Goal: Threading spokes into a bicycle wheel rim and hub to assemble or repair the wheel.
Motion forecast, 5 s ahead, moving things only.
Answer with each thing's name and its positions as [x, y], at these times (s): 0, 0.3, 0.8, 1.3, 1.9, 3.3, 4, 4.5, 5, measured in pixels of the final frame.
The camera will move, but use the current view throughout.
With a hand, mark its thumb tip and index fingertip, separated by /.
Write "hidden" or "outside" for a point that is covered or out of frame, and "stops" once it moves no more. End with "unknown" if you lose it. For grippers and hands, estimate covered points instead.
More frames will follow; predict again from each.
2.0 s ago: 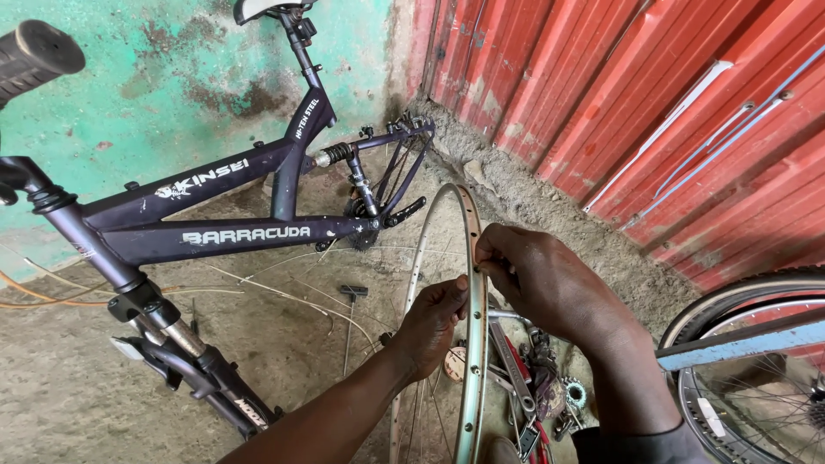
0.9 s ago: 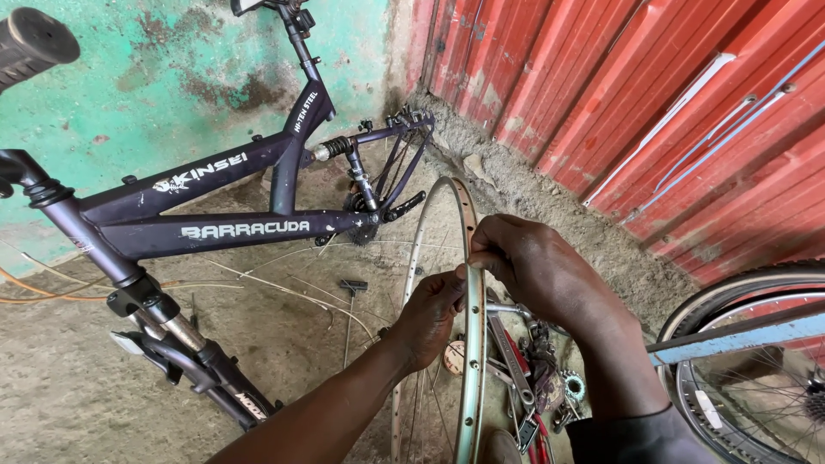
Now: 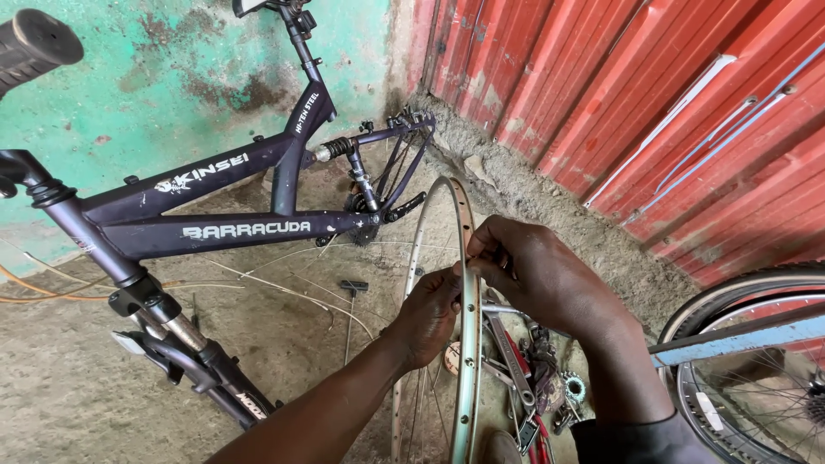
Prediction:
silver bicycle wheel without tyre: [442, 339] [445, 339] [447, 340] [448, 337] [461, 329] [451, 251] [398, 294] [441, 287] [400, 289]
left hand: [460, 263]/[471, 289] [460, 264]/[477, 288] [459, 260]/[473, 290] [463, 256]/[475, 283] [472, 276]/[478, 279] [435, 309]/[431, 299] [435, 323]/[428, 318] [437, 333]/[436, 325] [424, 322]/[420, 318]
right hand: [480, 269]/[481, 260] [480, 271]/[482, 267] [483, 272]/[485, 268] [482, 265]/[486, 261] [519, 229]/[532, 218] [582, 162]/[626, 164] [472, 279]/[463, 274] [474, 307]/[464, 302] [455, 308]/[464, 294]

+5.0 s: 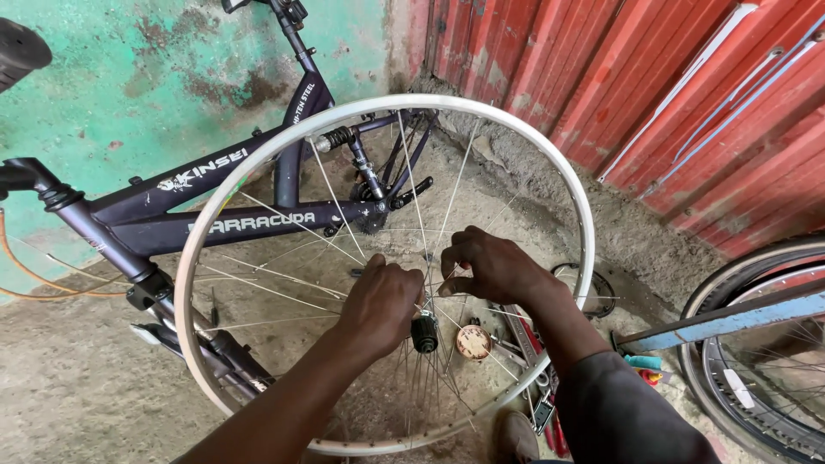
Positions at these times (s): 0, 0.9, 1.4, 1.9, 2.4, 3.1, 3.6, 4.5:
silver bicycle wheel without tyre: [391, 276] [384, 286] [391, 274] [409, 277] [383, 302] [396, 293] [428, 315] [402, 309]
left hand: [417, 308]/[412, 304] [413, 299]/[404, 281] [417, 299]/[409, 286] [429, 309]/[423, 302] [412, 304]/[414, 303] [434, 318]/[428, 309] [447, 338]/[446, 328] [411, 309]/[425, 291]
right hand: [445, 293]/[455, 279] [464, 268]/[468, 266] [455, 260]/[461, 257] [447, 259]/[454, 255] [452, 274]/[473, 288] [477, 219]/[467, 221] [432, 241]/[421, 232] [463, 311]/[453, 310]

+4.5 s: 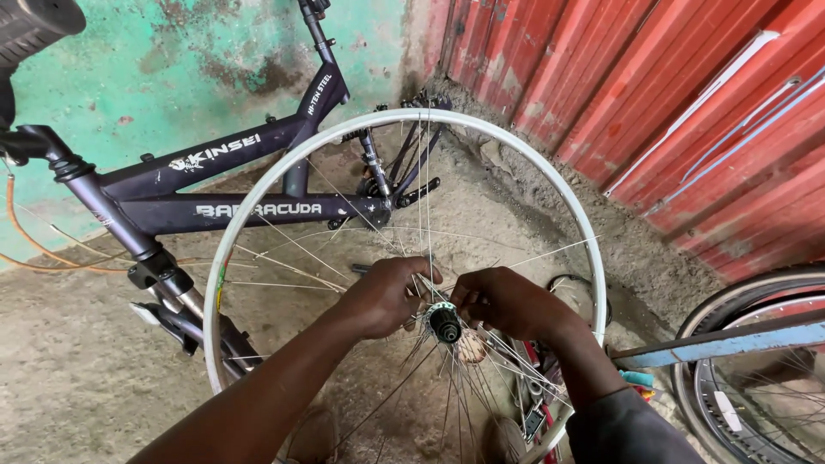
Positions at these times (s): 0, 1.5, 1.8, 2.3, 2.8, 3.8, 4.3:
silver bicycle wheel without tyre: [407, 303] [412, 298] [412, 298] [403, 290] [389, 285] [404, 287] [410, 290]
left hand: [417, 304]/[432, 287] [415, 295]/[423, 279] [418, 296]/[425, 280] [413, 285]/[422, 267] [407, 278]/[414, 257] [430, 276]/[439, 277] [426, 307]/[446, 292]
right hand: [470, 309]/[460, 308] [463, 291]/[457, 290] [460, 298]/[454, 290] [468, 325]/[476, 314] [456, 310]/[459, 308] [459, 265]/[464, 242] [470, 254]/[473, 235]

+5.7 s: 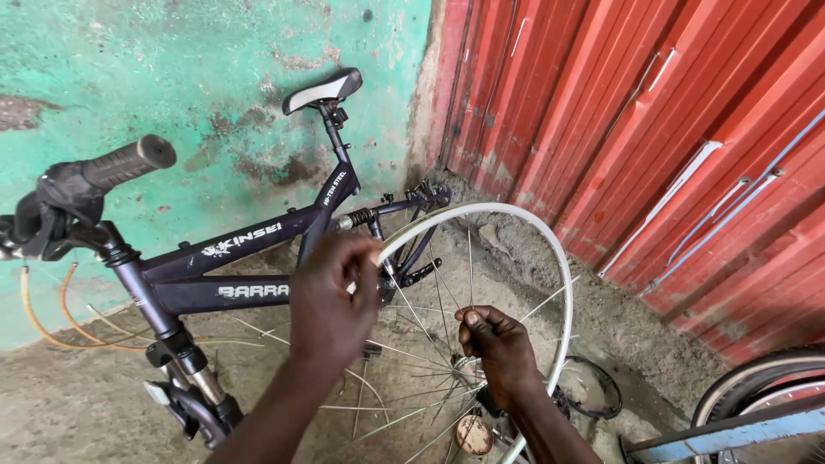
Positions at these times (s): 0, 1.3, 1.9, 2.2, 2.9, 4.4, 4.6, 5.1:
silver bicycle wheel without tyre: [445, 348] [414, 378] [417, 386] [417, 385] [410, 379] [428, 364] [431, 365] [450, 350]
left hand: [372, 261]/[378, 251] [425, 326]/[433, 328] [436, 299]/[467, 345] [415, 290]/[427, 331] [427, 302]/[424, 333] [436, 332]/[441, 342] [440, 338]/[442, 348] [451, 353]/[455, 362]
right hand: [468, 317]/[458, 318] [458, 342]/[445, 335] [486, 319]/[468, 328] [484, 316]/[460, 322] [460, 320]/[448, 347] [450, 338]/[440, 355] [468, 332]/[444, 352] [482, 323]/[448, 354]

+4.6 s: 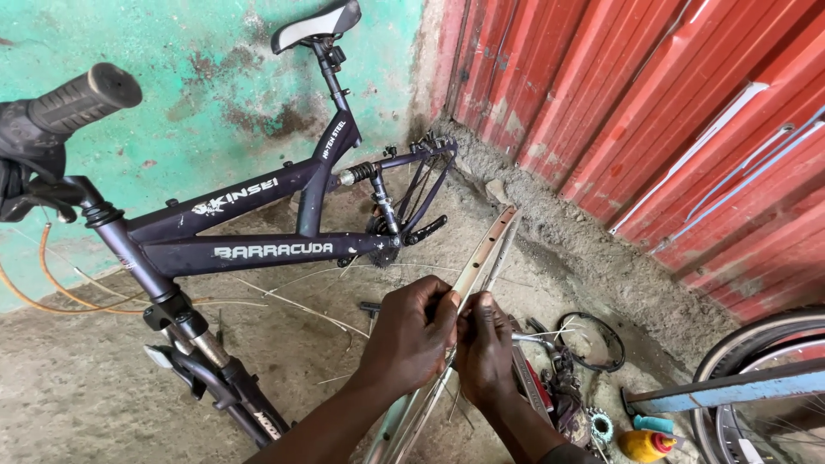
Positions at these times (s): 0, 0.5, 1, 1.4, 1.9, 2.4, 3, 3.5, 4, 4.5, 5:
silver bicycle wheel without tyre: [449, 331] [468, 316] [474, 313] [475, 312] [471, 309] [470, 309] [476, 310] [486, 307] [472, 319] [443, 321] [442, 324]
left hand: [459, 304]/[462, 315] [471, 320]/[476, 329] [474, 323]/[475, 334] [472, 323]/[476, 330] [467, 320]/[475, 326] [466, 320]/[476, 324] [473, 331]/[477, 337] [467, 359]/[476, 357] [432, 289]/[455, 293] [424, 294]/[446, 331] [438, 291]/[437, 338]
right hand: [487, 297]/[461, 318] [502, 287]/[464, 320] [496, 283]/[467, 309] [492, 282]/[467, 305] [495, 279]/[474, 309] [492, 280]/[474, 306] [494, 285]/[474, 310] [498, 290]/[483, 313] [485, 279]/[470, 291] [427, 296]/[431, 295] [482, 258]/[489, 253]

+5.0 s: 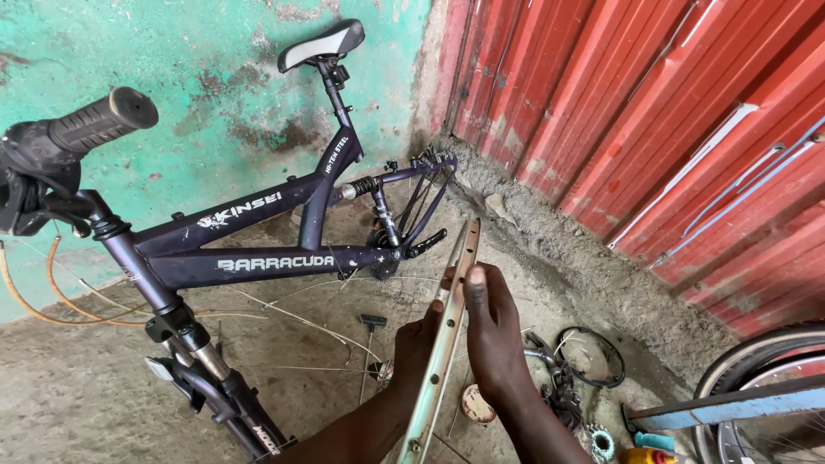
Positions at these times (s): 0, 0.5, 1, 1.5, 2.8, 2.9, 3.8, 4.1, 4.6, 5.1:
silver bicycle wheel without tyre: [441, 339] [446, 336] [449, 334] [442, 349] [431, 332] [432, 332] [433, 326] [436, 331] [421, 338] [432, 345]
left hand: [437, 306]/[436, 352] [450, 310]/[450, 339] [448, 314]/[443, 345] [432, 311]/[445, 326] [432, 295]/[444, 300] [434, 299]/[444, 301] [443, 297]/[440, 318] [446, 291]/[437, 327] [425, 288]/[428, 316] [428, 306]/[422, 342]
right hand: [478, 274]/[486, 268] [466, 280]/[442, 284] [469, 308]/[444, 284] [462, 307]/[439, 289] [479, 420]/[477, 414] [478, 420]/[477, 416] [489, 409]/[494, 405] [504, 383]/[511, 383] [538, 334]/[539, 329] [510, 301]/[522, 289]

